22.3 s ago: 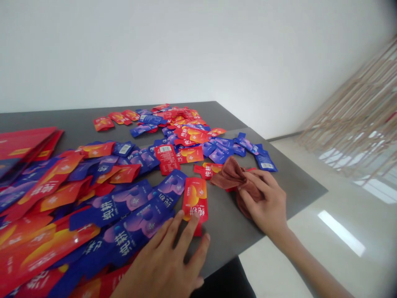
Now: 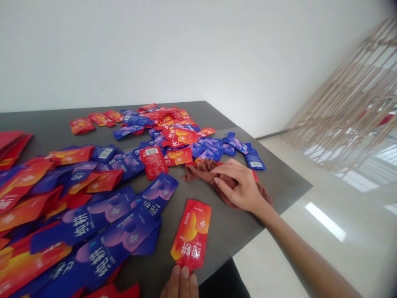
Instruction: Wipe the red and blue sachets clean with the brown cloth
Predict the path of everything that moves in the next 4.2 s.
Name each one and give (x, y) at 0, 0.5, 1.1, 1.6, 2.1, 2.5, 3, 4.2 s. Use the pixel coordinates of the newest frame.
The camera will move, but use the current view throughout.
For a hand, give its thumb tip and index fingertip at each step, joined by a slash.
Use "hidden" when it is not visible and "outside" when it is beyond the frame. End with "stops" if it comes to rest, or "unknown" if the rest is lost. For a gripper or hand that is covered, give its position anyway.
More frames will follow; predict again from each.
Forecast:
brown cloth: (217, 176) (241, 163) (248, 160) (248, 167) (244, 171) (249, 171) (250, 172) (247, 173)
small red sachet: hidden hidden (227, 244) (218, 171) (214, 179) stops
right hand: (216, 179)/(211, 175) (251, 162)/(249, 156) (261, 157)/(257, 152) (271, 157)/(263, 154) (261, 156)/(255, 155) stops

